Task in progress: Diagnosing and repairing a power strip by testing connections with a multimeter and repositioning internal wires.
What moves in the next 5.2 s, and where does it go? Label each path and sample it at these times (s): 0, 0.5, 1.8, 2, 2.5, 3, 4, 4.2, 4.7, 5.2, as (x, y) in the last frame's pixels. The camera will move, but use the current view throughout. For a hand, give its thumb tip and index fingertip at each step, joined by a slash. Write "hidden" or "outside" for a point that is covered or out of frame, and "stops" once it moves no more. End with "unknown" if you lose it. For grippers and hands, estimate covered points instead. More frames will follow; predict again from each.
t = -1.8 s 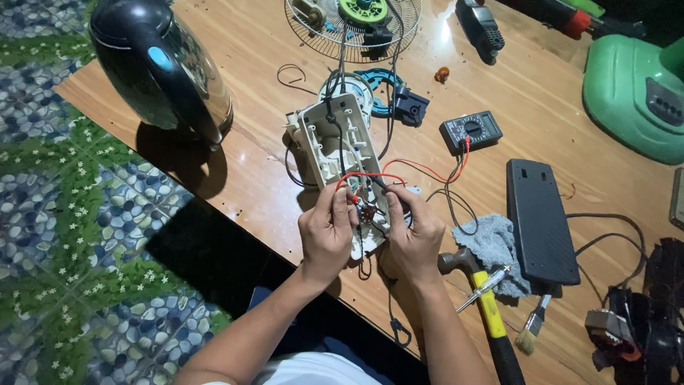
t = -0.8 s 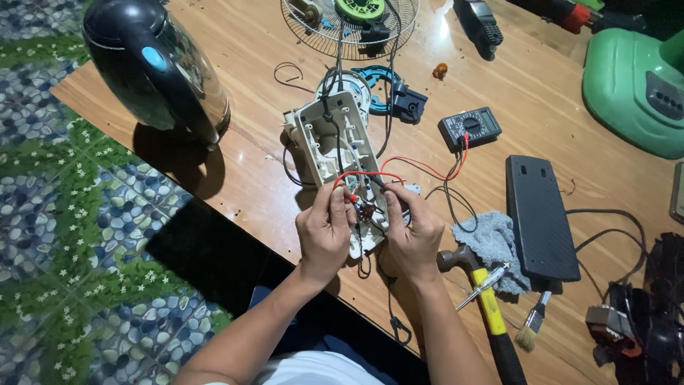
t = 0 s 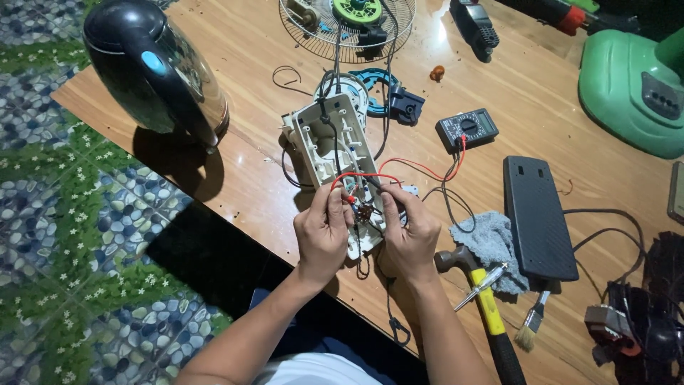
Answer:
red multimeter probe: (346, 196) (346, 196) (352, 198) (353, 200) (384, 204) (425, 248) (463, 186) (427, 164) stops
black multimeter probe: (375, 184) (375, 185) (380, 186) (380, 188) (396, 223) (426, 247) (463, 199) (456, 200) stops
left hand: (338, 188)/(354, 196) (339, 188)/(354, 196) (341, 190)/(355, 192) (342, 192)/(357, 194) (378, 206)/(394, 212) (416, 237)/(427, 225) (339, 249)/(349, 254) (306, 247)/(317, 250) (321, 228)/(317, 208) (309, 218)/(318, 208)
right hand: (384, 193)/(381, 187) (383, 194)/(381, 187) (383, 195)/(380, 188) (383, 196)/(380, 190) (396, 233)/(389, 221) (417, 253)/(424, 231) (474, 173)/(480, 173) (483, 173)/(491, 171) (479, 166)/(485, 160) (478, 239)/(483, 223)

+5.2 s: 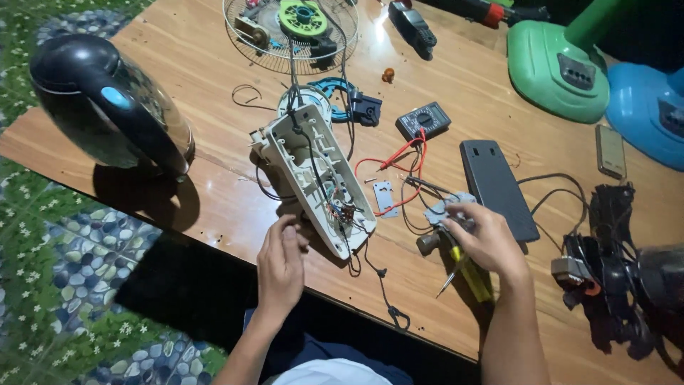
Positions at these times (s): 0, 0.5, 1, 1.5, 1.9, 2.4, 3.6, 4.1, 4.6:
cream plastic housing with wiring: (318, 180) (325, 177) (329, 177) (312, 176) (304, 178) (304, 183) (306, 185) (301, 181) (309, 179)
clear tester screwdriver: (450, 278) (448, 269) (438, 271) stops
gray cleaning rag: (449, 209) (449, 209) (449, 209) (462, 221) (467, 220) (491, 217) (382, 225) (333, 230) (425, 244)
left hand: (289, 230)/(295, 219) (296, 195)/(317, 184) (337, 199)/(342, 202) (295, 195)/(318, 183) (289, 193)/(312, 178) (291, 199)/(311, 183) (292, 190)/(313, 184) (302, 197)/(322, 195) (292, 201)/(316, 189)
right hand: (446, 224)/(448, 210) (454, 281)/(465, 258) (462, 284)/(474, 260) (472, 265)/(484, 245) (510, 241)/(512, 236) (562, 223)/(563, 210) (386, 226)/(393, 198) (359, 234)/(343, 212) (445, 262)/(458, 241)

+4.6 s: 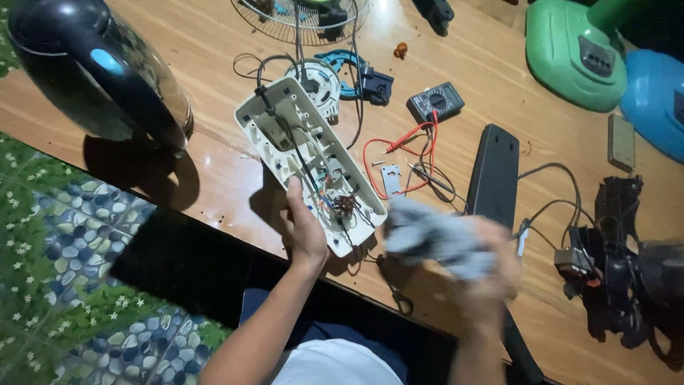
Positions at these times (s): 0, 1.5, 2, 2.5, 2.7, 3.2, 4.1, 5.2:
cream plastic housing with wiring: (310, 165) (294, 170) (295, 172) (293, 171) (294, 171) (301, 177) (321, 180) (317, 177)
gray cleaning rag: (436, 237) (541, 246) (539, 261) (599, 261) (633, 261) (592, 253) stops
small paintbrush: (522, 241) (522, 241) (522, 241) (522, 241) (522, 241) (521, 237) (395, 198) (394, 225)
left hand: (291, 185)/(317, 173) (277, 181)/(291, 158) (279, 189)/(293, 163) (278, 191)/(289, 164) (280, 191)/(292, 164) (290, 195)/(305, 179) (283, 187)/(318, 200) (280, 200)/(297, 174)
right hand: (453, 253)/(469, 231) (505, 268)/(522, 256) (625, 283)/(633, 277) (634, 284)/(642, 281) (649, 290)/(678, 284) (519, 253)/(529, 244) (385, 204)/(379, 195) (390, 233)/(377, 232)

